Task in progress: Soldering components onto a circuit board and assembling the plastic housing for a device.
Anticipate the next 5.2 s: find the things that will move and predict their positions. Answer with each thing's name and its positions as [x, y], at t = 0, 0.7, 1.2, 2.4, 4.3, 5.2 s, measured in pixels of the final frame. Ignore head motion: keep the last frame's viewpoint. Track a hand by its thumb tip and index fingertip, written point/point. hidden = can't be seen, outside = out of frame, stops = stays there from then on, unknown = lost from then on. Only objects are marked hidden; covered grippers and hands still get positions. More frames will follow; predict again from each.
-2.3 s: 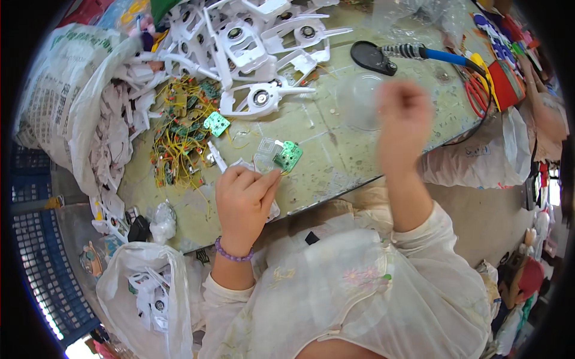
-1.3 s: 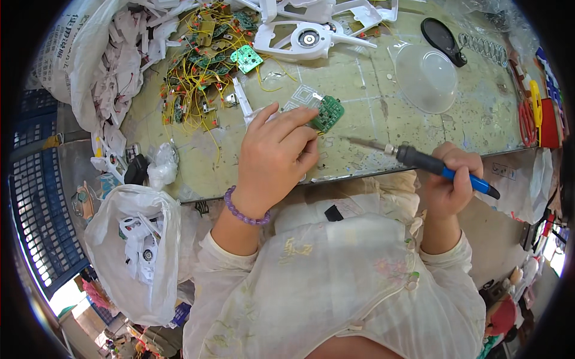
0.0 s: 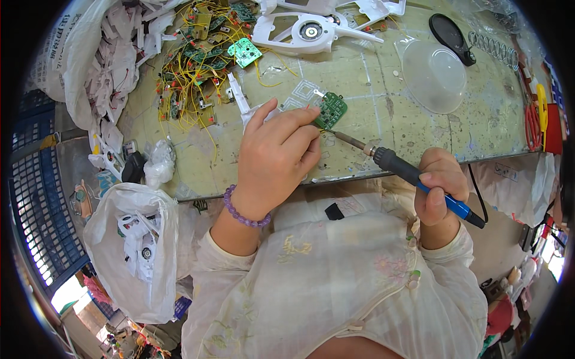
blue and black soldering iron: [401, 168] [398, 168] [406, 166] [421, 153] [408, 165] [408, 165]
right hand: [430, 190]/[425, 176] [425, 190]/[422, 177] [438, 194]/[431, 176] [450, 182]/[443, 164] [428, 181]/[426, 172] [426, 179]/[424, 172]

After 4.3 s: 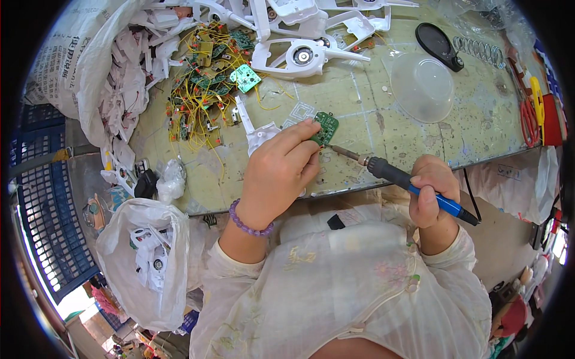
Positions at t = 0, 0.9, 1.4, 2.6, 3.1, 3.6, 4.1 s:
blue and black soldering iron: [395, 175] [397, 175] [401, 175] [397, 176] [397, 177] [401, 175] [514, 146]
right hand: [419, 189]/[417, 180] [418, 187]/[415, 180] [424, 187]/[419, 179] [420, 187]/[417, 180] [420, 189]/[417, 181] [429, 191]/[422, 177] [524, 176]/[533, 176]

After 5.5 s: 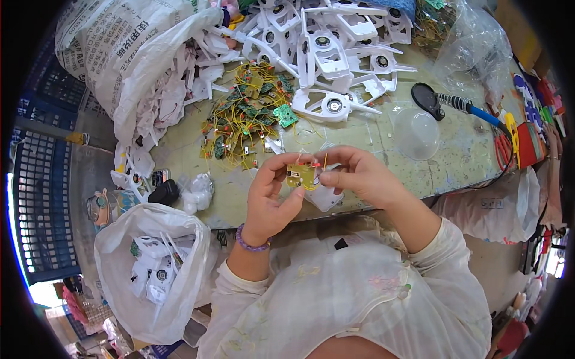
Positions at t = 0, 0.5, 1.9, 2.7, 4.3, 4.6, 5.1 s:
blue and black soldering iron: [467, 107] [467, 107] [467, 107] [474, 106] [419, 182] [415, 183] [413, 183]
white housing half with battery compartment: [323, 194] [313, 178] [310, 161] stops
white housing half with speaker: [334, 106] [334, 106] [354, 162] stops
left hand: [301, 190]/[297, 155] [300, 189]/[292, 154] [323, 182]/[324, 180] [346, 176]/[346, 173] unknown
right hand: [323, 176]/[316, 163] [321, 184]/[313, 174] [351, 138]/[353, 120] [474, 97]/[475, 101] [436, 207]/[433, 197] [435, 212]/[427, 200] [428, 207]/[425, 198]

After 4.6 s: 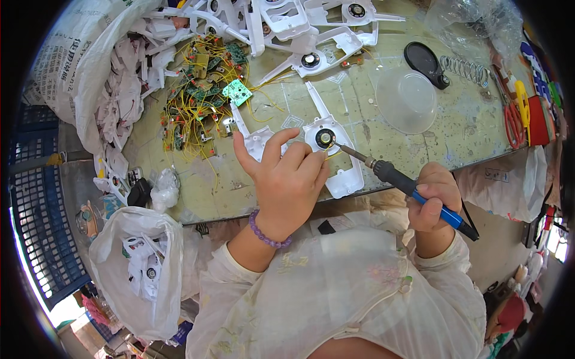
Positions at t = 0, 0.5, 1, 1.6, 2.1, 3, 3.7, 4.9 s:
blue and black soldering iron: [399, 180] [396, 180] [397, 179] [397, 179] [396, 181] [426, 181] [428, 174] [415, 169]
right hand: [429, 208]/[421, 187] [420, 200]/[419, 186] [427, 207]/[420, 188] [421, 203]/[419, 189] [417, 202]/[416, 190] [440, 194]/[435, 184] [447, 189]/[438, 177] [435, 195]/[429, 181]

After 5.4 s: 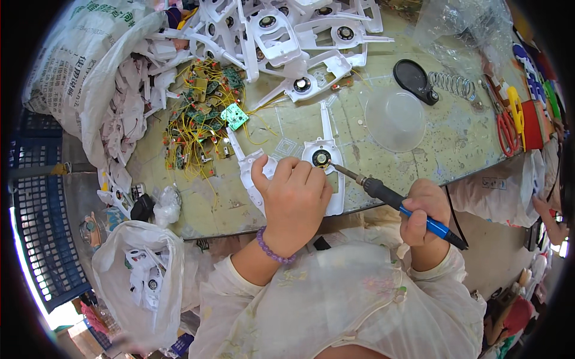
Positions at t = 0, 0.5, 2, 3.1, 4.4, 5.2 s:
blue and black soldering iron: [389, 196] [389, 194] [467, 92] stops
green circuit board with yellow wires: hidden hidden [293, 200] [250, 172] [109, 272] hidden
white housing half with battery compartment: [255, 176] [255, 176] [255, 176] [255, 204] [111, 271] hidden
white housing half with speaker: [321, 159] [321, 159] [321, 159] [261, 149] [117, 250] [135, 286]
left hand: [320, 179]/[317, 183] [319, 174]/[319, 176] [297, 218]/[273, 207] [255, 187]/[253, 171] [127, 278]/[105, 263] [117, 132]/[119, 137]
right hand: [408, 211]/[406, 203] [408, 195]/[408, 196] [368, 172]/[379, 166] [284, 193]/[267, 191] [285, 224]/[265, 197] [295, 222]/[286, 208]

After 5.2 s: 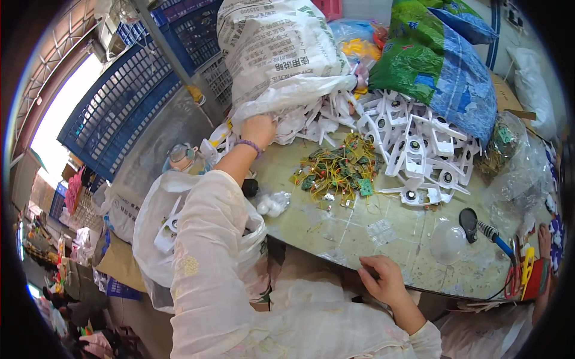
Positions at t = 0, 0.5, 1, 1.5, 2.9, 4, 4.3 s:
white housing half with battery compartment: hidden hidden [273, 144] [362, 183] [382, 224] stops
green circuit board with yellow wires: hidden hidden hidden hidden [365, 140] [392, 247] [394, 245]
left hand: [274, 122]/[268, 125] [285, 114]/[276, 100] [277, 153]/[278, 150] [361, 151]/[357, 139] [362, 150]/[361, 135] [373, 259]/[376, 257] [381, 253]/[381, 248]
right hand: [360, 272]/[363, 259] [358, 273]/[361, 262] [357, 273]/[359, 265] [368, 253]/[384, 231] [386, 257]/[393, 247] [400, 250]/[405, 246] [392, 258]/[396, 253]

